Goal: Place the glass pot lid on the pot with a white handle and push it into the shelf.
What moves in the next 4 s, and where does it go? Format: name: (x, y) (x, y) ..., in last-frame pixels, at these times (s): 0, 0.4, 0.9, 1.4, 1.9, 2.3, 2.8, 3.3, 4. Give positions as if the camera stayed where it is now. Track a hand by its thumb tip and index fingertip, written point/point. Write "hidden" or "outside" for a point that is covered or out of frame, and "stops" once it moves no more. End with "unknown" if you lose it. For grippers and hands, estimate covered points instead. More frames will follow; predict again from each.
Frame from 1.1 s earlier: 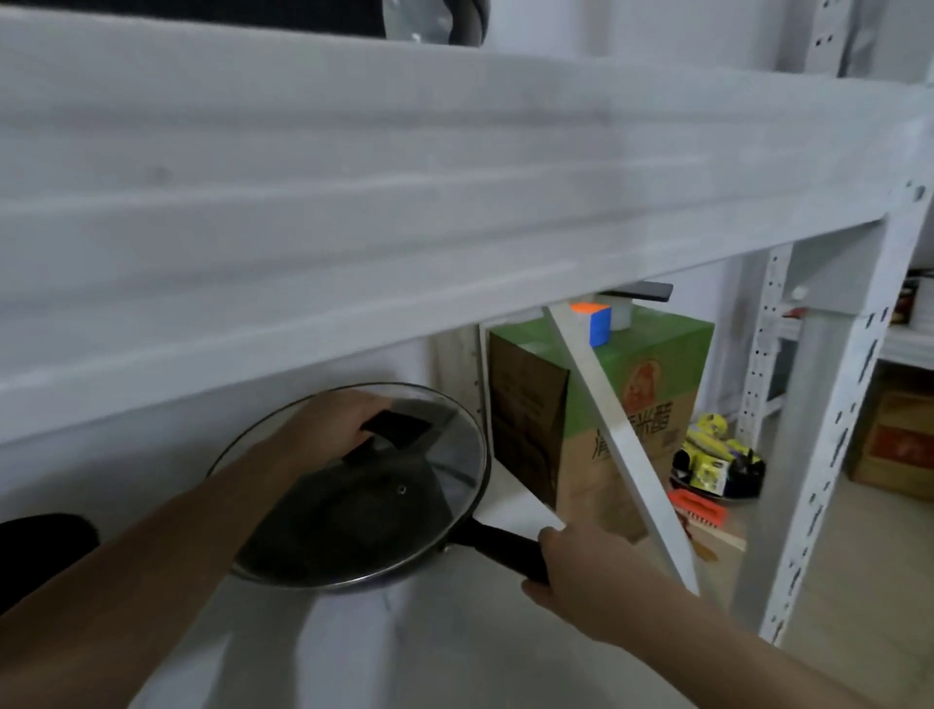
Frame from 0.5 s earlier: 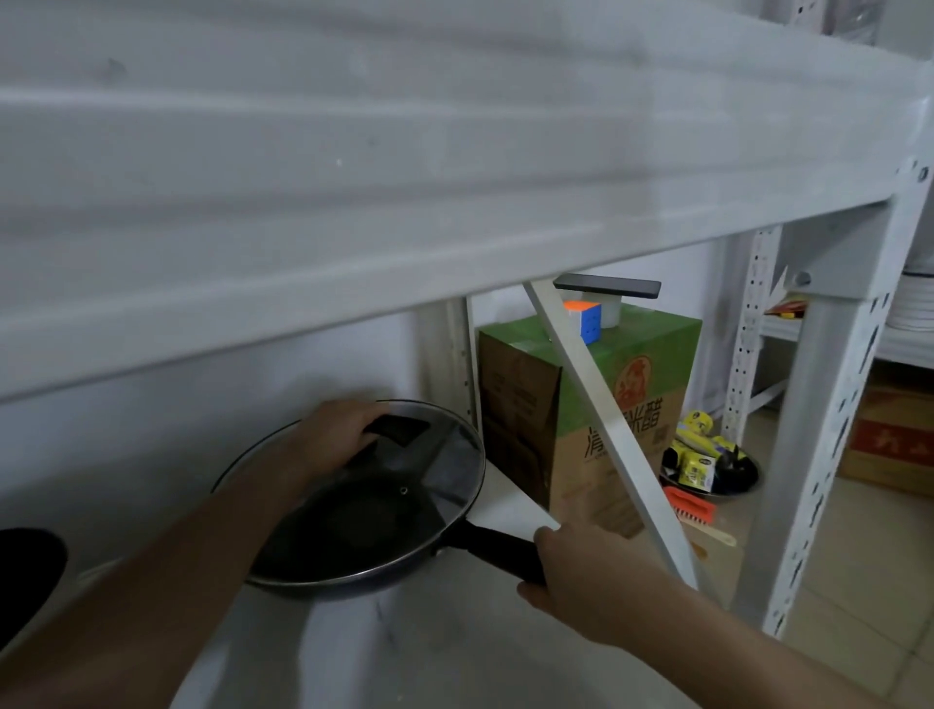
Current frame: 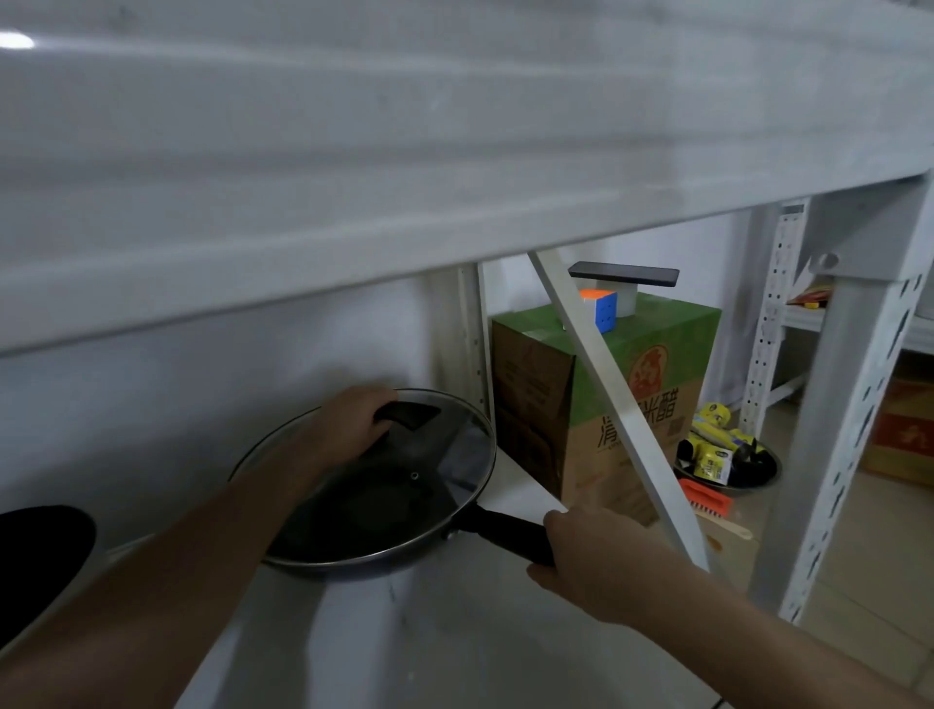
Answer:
black wok with black handle: (368, 504) (368, 506) (372, 504) (353, 516) stops
white pot with white handle: (37, 573) (37, 573) (37, 573) (37, 573) (37, 573) (37, 573) outside outside outside
left hand: (387, 421)/(395, 408) (393, 423)/(405, 424) (347, 442)/(334, 397) outside outside outside outside outside outside
right hand: (526, 555)/(547, 535) (526, 555)/(549, 536) (498, 536)/(515, 497) (212, 640)/(217, 491) outside outside outside outside outside

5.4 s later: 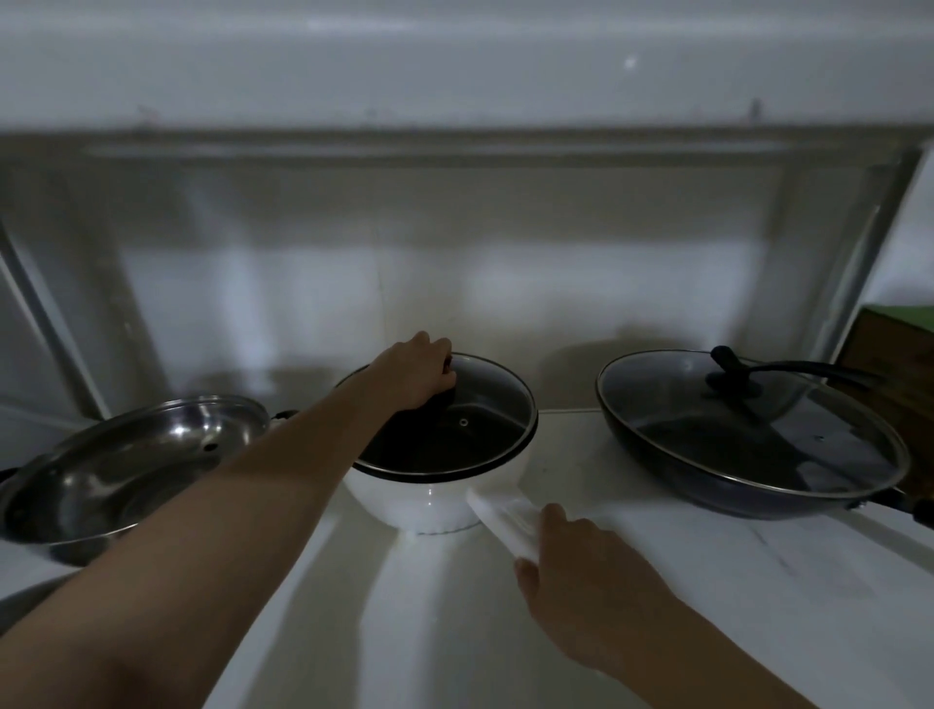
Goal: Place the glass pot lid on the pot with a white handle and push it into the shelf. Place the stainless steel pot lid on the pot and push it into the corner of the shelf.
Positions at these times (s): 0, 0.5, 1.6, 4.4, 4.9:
white pot with white handle: (438, 460) (441, 460) (496, 440) stops
glass lid with crown knob: (438, 412) (439, 410) (466, 403) stops
two-handled stainless steel pot: (128, 472) (128, 472) (128, 472) (201, 501) (198, 506)
stainless steel lid with black knob: (26, 599) (26, 599) (26, 599) (66, 472) (88, 471)
left hand: (456, 371)/(440, 361) (450, 380)/(434, 334) outside outside/(16, 451) outside/(12, 468)
right hand: (509, 529)/(531, 506) (502, 527)/(529, 503) (40, 527)/(67, 411) (83, 398)/(129, 384) (105, 404)/(147, 395)

